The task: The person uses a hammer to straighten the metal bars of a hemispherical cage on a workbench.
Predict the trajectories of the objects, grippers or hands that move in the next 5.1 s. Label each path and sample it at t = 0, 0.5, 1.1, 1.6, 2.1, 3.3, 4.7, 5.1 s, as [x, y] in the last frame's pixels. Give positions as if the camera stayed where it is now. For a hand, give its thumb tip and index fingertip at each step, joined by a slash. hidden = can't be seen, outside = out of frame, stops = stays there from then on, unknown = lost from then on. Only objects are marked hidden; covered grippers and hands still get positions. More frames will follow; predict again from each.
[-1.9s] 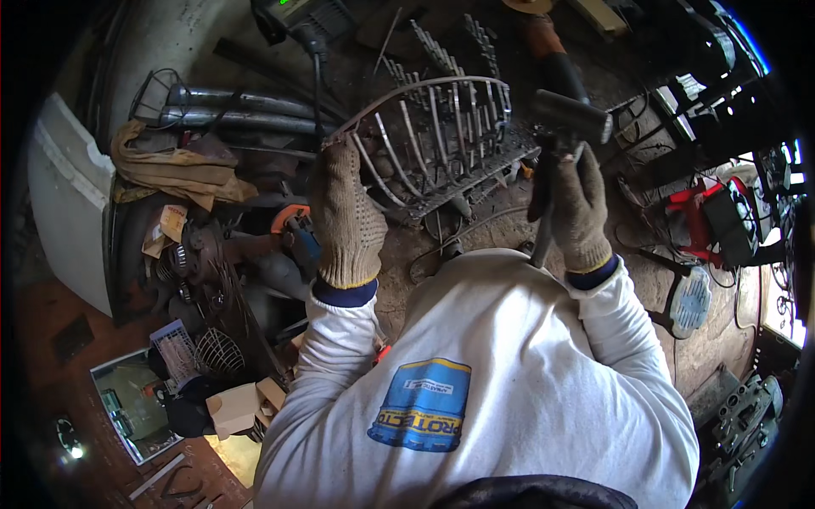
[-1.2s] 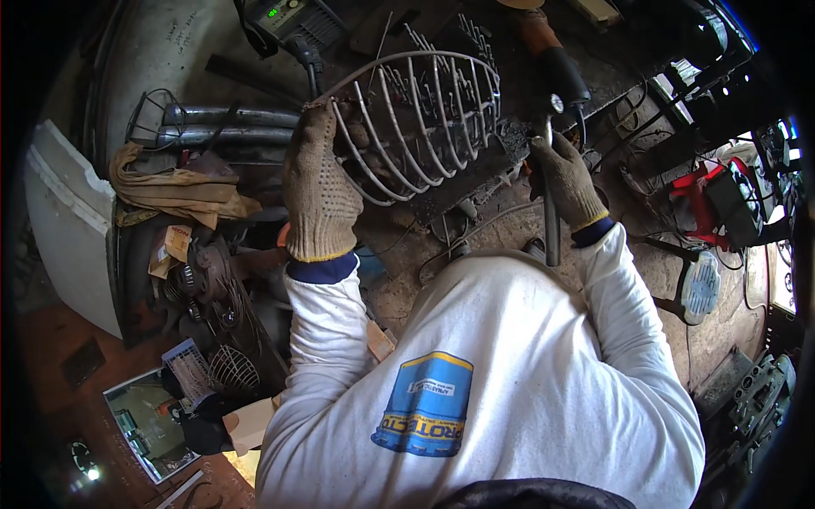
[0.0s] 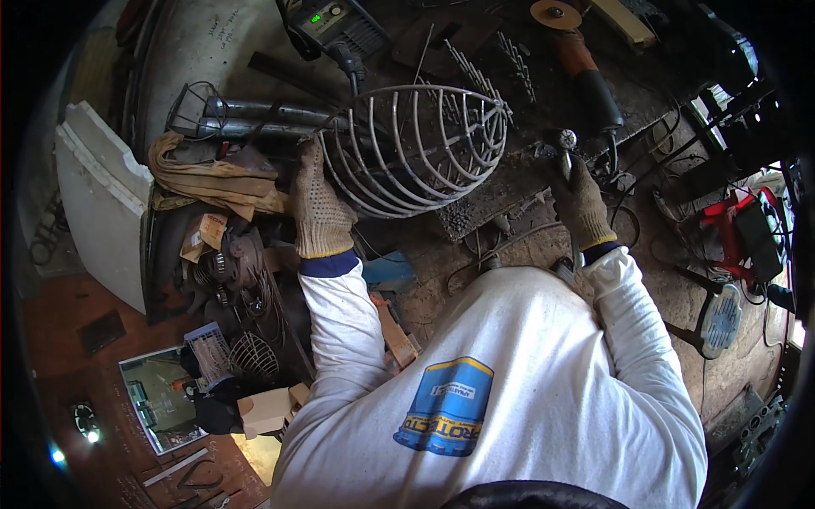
hemispherical metal wire cage: [410, 150] [414, 152] [409, 145] [424, 147] [491, 172] [503, 181] [510, 182] [503, 181]
steel hammer with metal handle: [568, 168] [565, 168] [566, 169] [569, 168] [614, 174] [570, 232] [582, 218] [724, 282]
left hand: [308, 139]/[327, 127] [312, 145]/[328, 130] [307, 142]/[324, 130] [324, 145]/[341, 130] [427, 194]/[416, 152] [455, 237]/[436, 214] [431, 217]/[430, 194] [434, 213]/[424, 187]
right hand: [549, 169]/[560, 162] [549, 169]/[562, 162] [551, 169]/[564, 161] [553, 172]/[565, 162] [600, 201]/[597, 147] [555, 255]/[550, 218] [570, 249]/[565, 219] [658, 289]/[633, 275]

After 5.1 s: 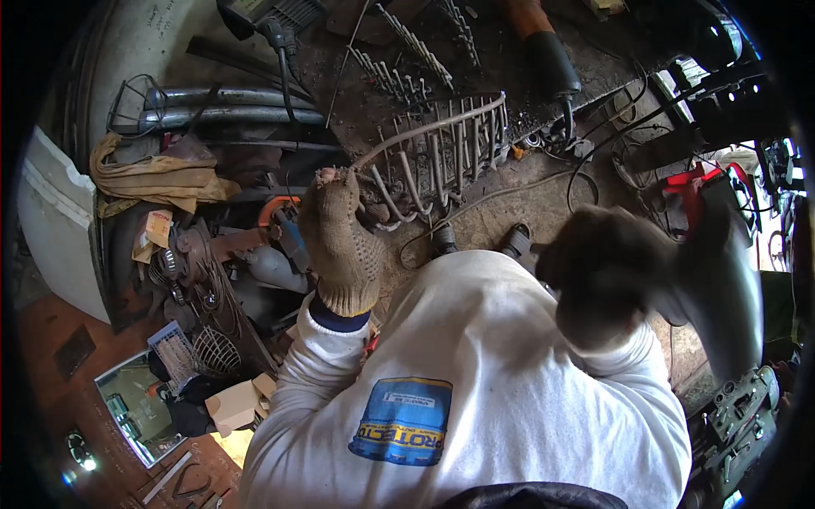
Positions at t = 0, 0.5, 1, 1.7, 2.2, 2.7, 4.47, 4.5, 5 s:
hemispherical metal wire cage: [433, 155] [442, 152] [445, 152] [431, 153] [408, 166] [400, 175] [350, 185] [350, 184] [357, 184]
steel hammer with metal handle: [700, 286] [576, 208] [561, 194] [523, 165] [536, 91] [466, 102] [473, 205] [475, 205] [448, 219]
left hand: [358, 196]/[340, 171] [376, 181]/[376, 172] [344, 155]/[377, 166] [356, 170]/[353, 153] [297, 120]/[315, 123] [348, 152]/[358, 150] [325, 206]/[317, 182] [324, 206]/[317, 182] [330, 212]/[323, 189]
right hand: [617, 291]/[586, 268] [528, 236]/[528, 204] [543, 235]/[537, 187] [518, 210]/[499, 179] [494, 122]/[502, 92] [451, 170]/[448, 131] [469, 231]/[461, 217] [474, 231]/[465, 216] [452, 245]/[445, 221]

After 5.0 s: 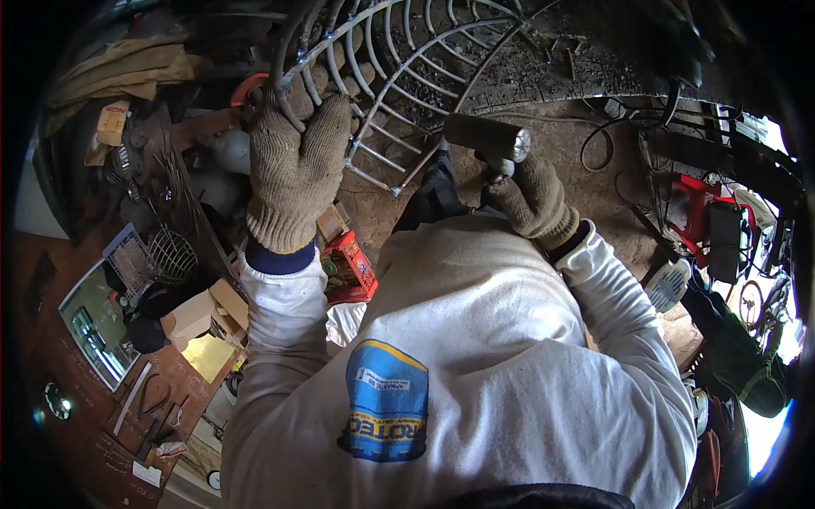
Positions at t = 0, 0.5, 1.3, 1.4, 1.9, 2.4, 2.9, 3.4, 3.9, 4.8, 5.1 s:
hemispherical metal wire cage: [392, 74] [393, 77] [462, 83] [450, 89] [396, 80] [417, 84] [369, 61] [353, 12] [374, 25] [333, 36] [353, 75]
steel hammer with metal handle: [494, 149] [491, 143] [535, 154] [522, 159] [467, 164] [508, 154] [561, 154] [562, 147] [568, 157] [577, 156] [560, 153]
left hand: [339, 107]/[336, 71] [346, 106]/[338, 71] [420, 109]/[413, 34] [390, 105]/[393, 38] [345, 104]/[333, 64] [349, 109]/[358, 78] [302, 112]/[309, 92] [239, 101]/[323, 71] [273, 103]/[344, 72] [298, 129]/[302, 84] [306, 126]/[301, 81]
right hand: [492, 184]/[487, 148] [481, 189]/[478, 149] [509, 186]/[510, 162] [504, 186]/[503, 158] [468, 199]/[466, 166] [485, 188]/[479, 145] [542, 182]/[539, 160] [541, 173]/[540, 146] [549, 182]/[548, 155] [556, 183]/[554, 162] [548, 182]/[545, 162]

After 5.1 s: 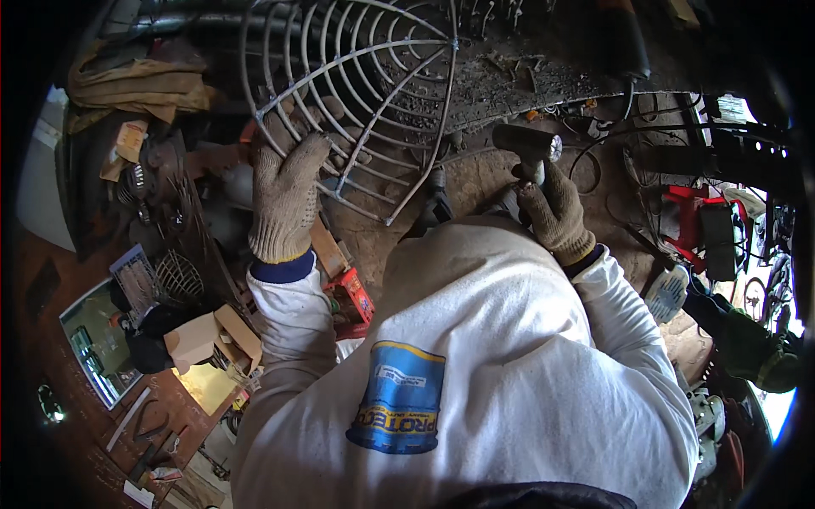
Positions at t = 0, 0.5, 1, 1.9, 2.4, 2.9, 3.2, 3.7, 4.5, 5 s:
hemispherical metal wire cage: [357, 99] [373, 106] [377, 105] [373, 99] [320, 58] [346, 68] [355, 87] [368, 105] [359, 59] [447, 38]
steel hammer with metal handle: [531, 155] [457, 143] [449, 147] [480, 122] [502, 83] [510, 86] [515, 88] [523, 91] [533, 86] [585, 91]
left hand: [319, 138]/[315, 103] [337, 129]/[338, 97] [338, 123]/[340, 88] [332, 125]/[333, 97] [220, 144]/[267, 119] [231, 141]/[301, 109] [231, 147]/[277, 129] [236, 144]/[246, 131] [258, 34]/[257, 32] outside
right hand: [526, 185]/[522, 170] [461, 179]/[462, 157] [465, 177]/[475, 153] [479, 155]/[482, 135] [521, 92]/[517, 58] [433, 190]/[405, 125] [486, 57]/[465, 54] [537, 48]/[517, 33] [536, 110]/[538, 98] [562, 103]/[554, 74]

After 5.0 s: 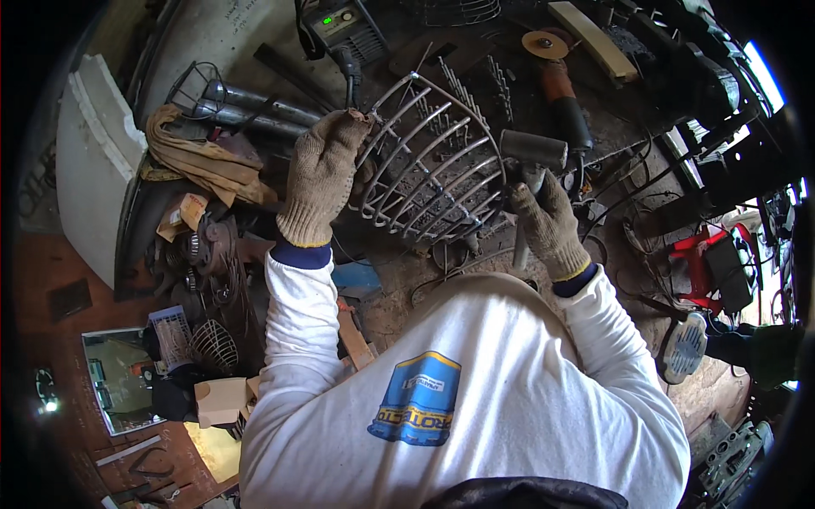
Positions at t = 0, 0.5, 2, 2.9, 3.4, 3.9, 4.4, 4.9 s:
hemispherical metal wire cage: [430, 160] [435, 148] [437, 161] [423, 157] [422, 162] [434, 162] [418, 157] [415, 146]
steel hammer with metal handle: [531, 176] [536, 143] [523, 146] [529, 151] [550, 164] [532, 178] [528, 184] [526, 185]
left hand: [357, 117]/[366, 118] [355, 132]/[366, 130] [342, 133]/[359, 125] [331, 140]/[350, 139] [361, 160]/[368, 162] [375, 139]/[379, 133] [346, 133]/[352, 127] [369, 114]/[374, 112]
right hand: [513, 189]/[509, 170] [514, 157]/[514, 139] [520, 114]/[509, 122] [518, 143]/[510, 132] [538, 171]/[535, 155] [517, 186]/[514, 171] [515, 190]/[511, 180] [513, 192]/[508, 185]

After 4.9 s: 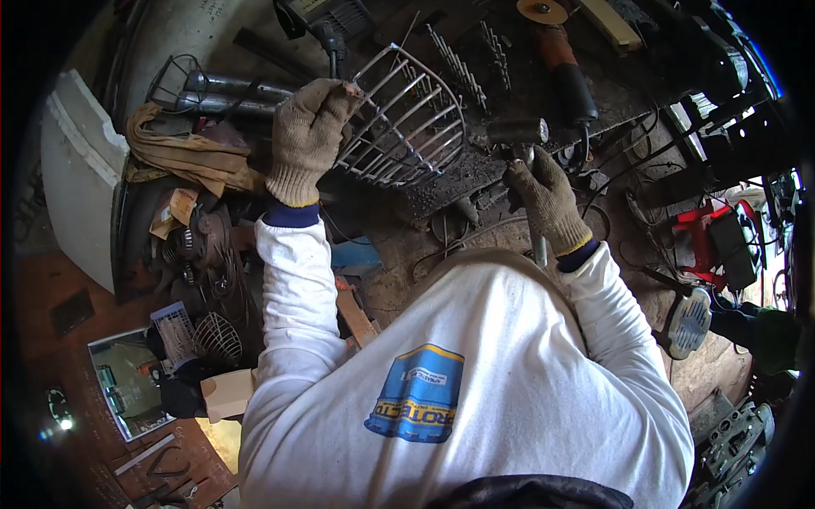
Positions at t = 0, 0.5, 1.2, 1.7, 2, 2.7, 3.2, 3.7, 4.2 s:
hemispherical metal wire cage: [401, 121] [407, 123] [396, 120] [398, 108] [390, 107] [413, 124] [434, 145] [437, 159] [408, 152]
steel hammer with metal handle: [525, 158] [519, 157] [508, 150] [499, 156] [508, 155] [543, 117] [551, 111] [527, 86] [474, 147]
left hand: [348, 91]/[353, 88] [367, 89]/[371, 87] [339, 87]/[350, 73] [349, 60]/[366, 53] [340, 60]/[351, 53] [330, 151]/[336, 150] [398, 173]/[377, 155] [381, 182]/[367, 145] [332, 165]/[353, 152]
right hand: [511, 166]/[506, 158] [505, 165]/[502, 157] [489, 162]/[490, 146] [479, 165]/[481, 157] [489, 163]/[490, 154] [531, 121]/[528, 111] [541, 115]/[539, 101] [517, 101]/[517, 81] [469, 180]/[459, 157]

